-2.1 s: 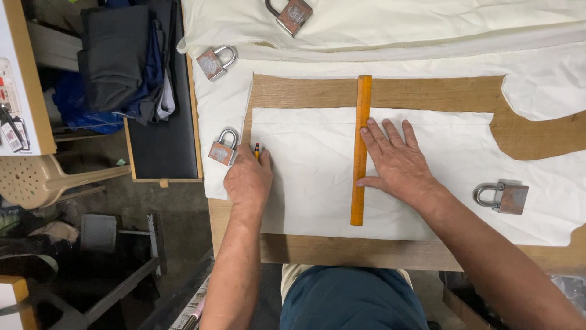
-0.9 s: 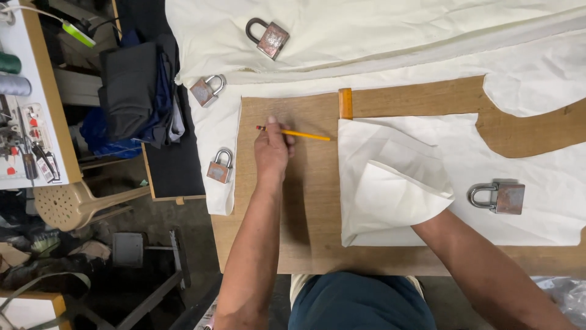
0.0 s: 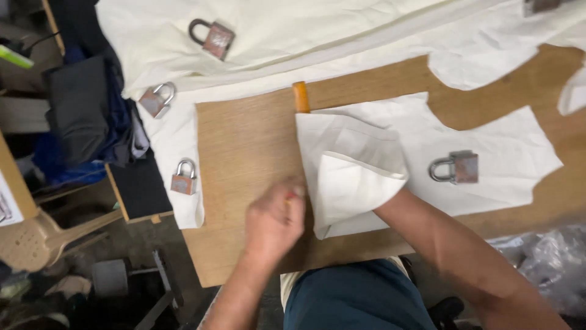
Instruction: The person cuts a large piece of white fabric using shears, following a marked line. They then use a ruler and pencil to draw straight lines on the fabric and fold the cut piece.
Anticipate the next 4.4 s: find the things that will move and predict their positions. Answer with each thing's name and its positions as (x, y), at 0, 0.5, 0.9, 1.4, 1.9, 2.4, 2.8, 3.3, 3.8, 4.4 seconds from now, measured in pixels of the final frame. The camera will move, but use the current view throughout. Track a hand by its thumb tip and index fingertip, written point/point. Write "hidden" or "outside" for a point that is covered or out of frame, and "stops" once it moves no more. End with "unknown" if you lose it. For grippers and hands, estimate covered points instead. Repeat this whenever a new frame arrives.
cut white fabric piece: (417, 165) (396, 167) (380, 166) (380, 166) (380, 166) (380, 166) (380, 166) (373, 170) (378, 168) (359, 146)
orange ruler: (301, 97) (301, 97) (309, 151) (480, 168) outside outside outside outside stops
yellow pencil: (290, 197) (244, 221) (241, 253) (367, 228) (497, 174) outside stops
rusty padlock: (456, 168) (456, 168) (456, 168) (448, 174) (578, 152) outside outside outside stops
left hand: (297, 191)/(296, 175) (259, 210)/(256, 211) (253, 247)/(246, 242) (373, 231)/(369, 223) (509, 176)/(498, 170) outside (295, 187)/(284, 177) (226, 142)/(221, 132) (265, 212)/(261, 203) (300, 236)/(305, 231)
right hand: (282, 180)/(268, 150) (317, 175)/(312, 139) (324, 185)/(324, 171) (448, 180)/(480, 170) (579, 157)/outside outside unknown

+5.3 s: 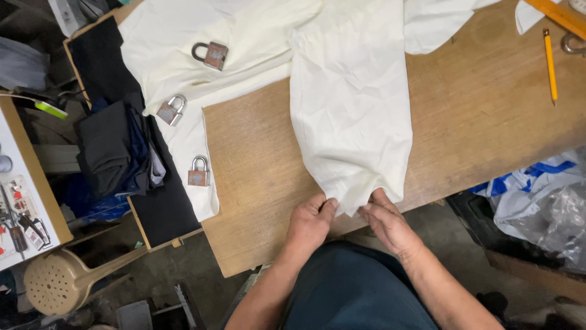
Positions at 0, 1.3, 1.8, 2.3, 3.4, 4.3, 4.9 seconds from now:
cut white fabric piece: (353, 105) (397, 95) outside outside (353, 121) (367, 134) (370, 153)
left hand: (338, 201)/(339, 213) (243, 41)/(242, 60) outside (160, 124)/(167, 128) (271, 236)/(275, 232) (299, 269)/(295, 262) (316, 291)/(310, 288)
right hand: (361, 204)/(356, 192) (569, 60)/(577, 42) unknown

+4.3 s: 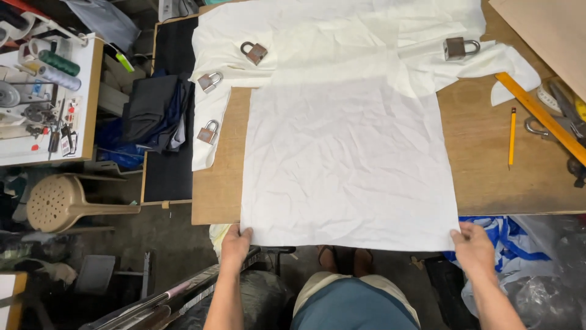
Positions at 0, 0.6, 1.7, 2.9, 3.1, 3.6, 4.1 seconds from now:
cut white fabric piece: (348, 151) (352, 176) (361, 181) (347, 112) (344, 128) (346, 122) (341, 112)
left hand: (248, 229)/(248, 227) (257, 265)/(255, 265) (265, 235)/(268, 237) (258, 99)/(250, 88) (287, 180)/(294, 162) (275, 146)/(276, 148) (266, 127)/(248, 112)
right hand: (455, 232)/(460, 226) (452, 270)/(457, 265) (458, 236)/(459, 225) (439, 94)/(456, 87) (446, 153)/(467, 164) (445, 149)/(441, 157) (415, 119)/(433, 138)

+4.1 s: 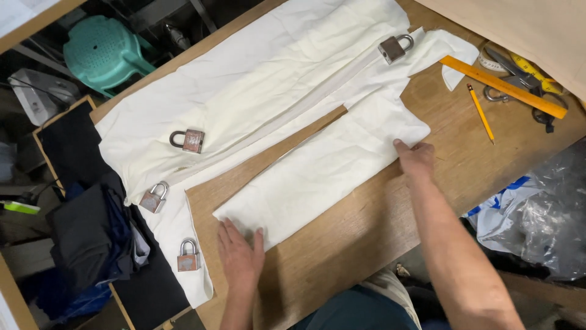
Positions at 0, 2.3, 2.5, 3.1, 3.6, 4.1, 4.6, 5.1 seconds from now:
cut white fabric piece: (325, 170) outside outside hidden hidden hidden hidden hidden
orange ruler: (504, 87) (504, 87) (504, 87) (504, 87) (504, 87) (506, 97) (524, 81) (535, 69)
tailor's shears: (524, 81) (524, 81) (524, 81) (524, 81) (524, 81) (524, 81) (562, 98) (568, 83)
right hand: (397, 140)/(419, 147) outside outside (461, 300)/(461, 299) (463, 175)/(460, 167) (491, 97)/(503, 75) (506, 70)/(522, 66) (511, 62)/(532, 60)

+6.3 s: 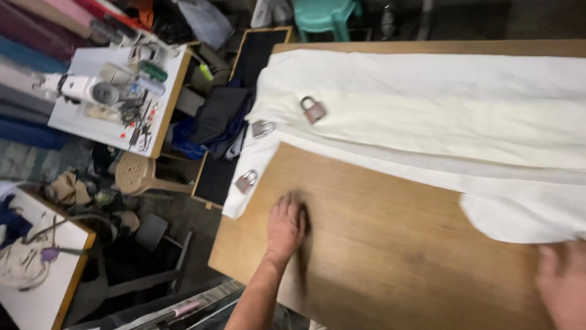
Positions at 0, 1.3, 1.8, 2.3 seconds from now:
left hand: (303, 212)/(300, 200) (235, 190)/(234, 178) (250, 170)/(247, 159) (251, 166)/(250, 157)

